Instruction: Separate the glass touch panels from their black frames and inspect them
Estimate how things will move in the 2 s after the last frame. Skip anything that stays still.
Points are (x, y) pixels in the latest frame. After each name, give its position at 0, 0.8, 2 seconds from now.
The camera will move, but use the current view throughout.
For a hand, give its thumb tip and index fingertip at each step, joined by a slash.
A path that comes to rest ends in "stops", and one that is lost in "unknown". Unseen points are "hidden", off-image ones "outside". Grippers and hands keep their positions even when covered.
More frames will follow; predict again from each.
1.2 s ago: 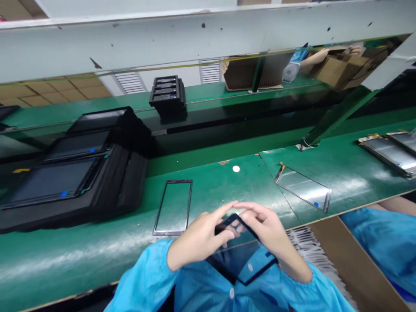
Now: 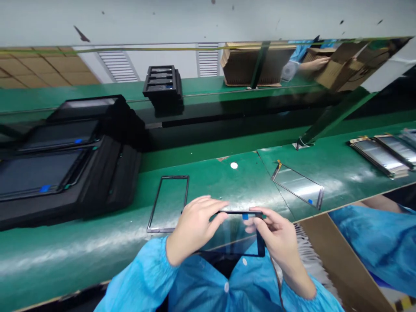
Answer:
black-framed glass touch panel: (229, 234) (232, 243) (235, 230)
left hand: (223, 214)/(229, 208) (222, 209)/(226, 204) (208, 212)/(203, 194)
right hand: (252, 215)/(248, 211) (258, 205)/(244, 208) (261, 209)/(257, 207)

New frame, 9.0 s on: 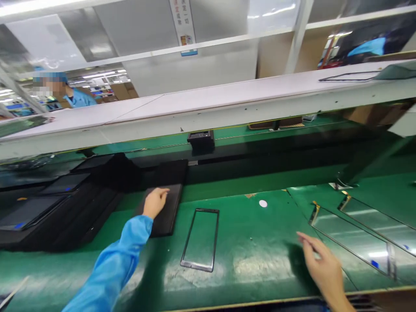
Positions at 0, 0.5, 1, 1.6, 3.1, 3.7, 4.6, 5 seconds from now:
black plastic frame: (201, 239) (216, 236) (281, 263) (287, 278) (294, 294) (286, 306) (276, 284) (279, 282)
glass touch panel with flex cable: (351, 243) (342, 260) (315, 295) (311, 291) (303, 287) (301, 299) (293, 278) (293, 278)
left hand: (169, 195)/(168, 193) (210, 212)/(210, 204) (262, 240)/(263, 225) (270, 251)/(268, 230) (272, 255)/(269, 238) (265, 263)/(265, 248) (260, 254)/(246, 236) (263, 254)/(255, 225)
right hand: (307, 240)/(297, 232) (348, 289)/(334, 263) (329, 288)/(326, 260) (319, 289)/(320, 263) (328, 271)/(321, 247) (314, 260)/(304, 256) (330, 261)/(322, 279) (321, 267)/(310, 259)

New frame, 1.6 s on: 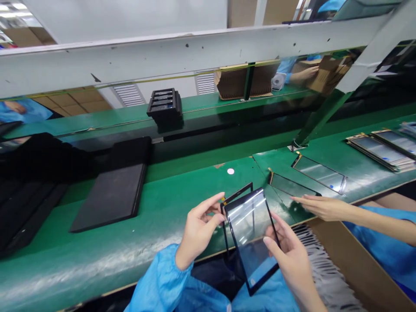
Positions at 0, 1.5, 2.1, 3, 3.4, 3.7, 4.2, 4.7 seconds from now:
black plastic frame: (242, 232) (247, 243) (240, 254) (233, 239) (237, 237) (236, 245) (234, 255) (241, 253)
glass touch panel with flex cable: (255, 240) (247, 239) (243, 250) (239, 234) (241, 233) (237, 242) (237, 253) (251, 249)
left hand: (225, 215)/(225, 196) (227, 218)/(226, 203) (219, 226)/(222, 213) (214, 220)/(205, 206) (219, 219)/(213, 194) (234, 225)/(241, 222) (228, 217)/(233, 212) (231, 221)/(235, 212)
right hand: (265, 235)/(269, 214) (272, 219)/(270, 201) (261, 214)/(254, 213) (274, 211)/(267, 227) (267, 218)/(261, 213) (261, 225)/(256, 219) (261, 215)/(249, 216) (266, 217)/(256, 227)

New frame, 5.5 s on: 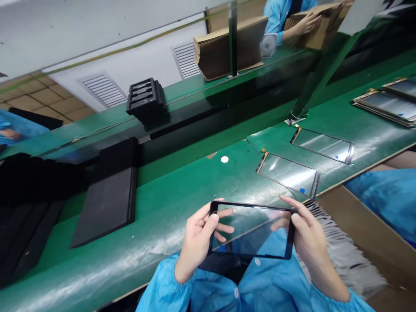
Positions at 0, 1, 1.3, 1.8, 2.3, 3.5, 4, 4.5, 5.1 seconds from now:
black plastic frame: (252, 231) (246, 213) (245, 214) (245, 211) (238, 222) (249, 222) (245, 221) (231, 231) (233, 249)
glass touch panel with flex cable: (252, 231) (246, 213) (245, 214) (245, 211) (238, 222) (249, 222) (245, 221) (231, 231) (233, 249)
left hand: (218, 211)/(221, 200) (227, 219)/(231, 206) (228, 229)/(230, 204) (229, 239)/(229, 206) (220, 214)/(219, 192) (209, 215)/(211, 198) (223, 211)/(229, 205) (212, 219)/(216, 209) (205, 221)/(212, 213)
right hand: (292, 210)/(280, 198) (256, 210)/(257, 192) (251, 210)/(255, 190) (252, 207)/(259, 187) (245, 217)/(252, 194) (248, 232)/(250, 221) (241, 232)/(241, 221) (248, 211)/(243, 198) (244, 224)/(240, 208)

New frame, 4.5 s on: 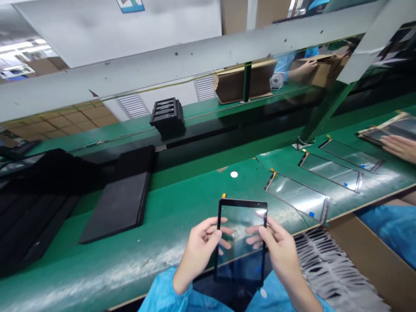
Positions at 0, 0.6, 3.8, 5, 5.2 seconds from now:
black plastic frame: (241, 243) (245, 261) hidden (107, 215) (107, 215)
glass touch panel with flex cable: (241, 243) (245, 261) hidden (107, 215) (107, 215)
bunch of white foam sleeves: hidden hidden hidden (234, 196) (216, 196)
pile of white foam sleeves: hidden hidden hidden (242, 243) (206, 245)
right hand: (259, 224)/(253, 212) (255, 237)/(250, 222) unknown

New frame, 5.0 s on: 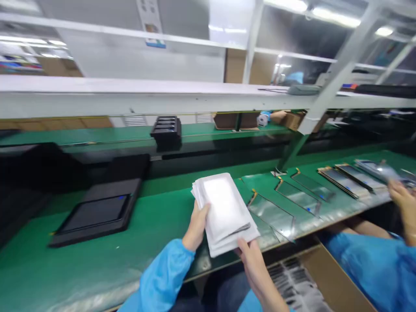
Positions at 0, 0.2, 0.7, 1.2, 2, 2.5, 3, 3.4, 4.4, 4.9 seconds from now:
bunch of white foam sleeves: (222, 208) (206, 207) (203, 202) (199, 200) (158, 220) (158, 217) (162, 216) (161, 214) (162, 215) (156, 214)
pile of white foam sleeves: (229, 234) (203, 234) (198, 235) (191, 234) stops
left hand: (209, 204)/(208, 195) (192, 201)/(195, 196) (189, 203)/(188, 194) (184, 201)/(184, 193) (125, 215)/(120, 203) (130, 217)/(132, 209) (139, 219)/(133, 206) (139, 215)/(127, 212) (136, 210)/(139, 211) (121, 200)/(132, 197)
right hand: (242, 235)/(242, 222) (235, 219)/(231, 223) (218, 210)/(219, 195) (215, 206)/(217, 190) (177, 190)/(173, 187) (175, 186)/(170, 188) (167, 192)/(165, 198) (168, 185)/(168, 189) (163, 191)/(164, 196) (163, 191)/(166, 196)

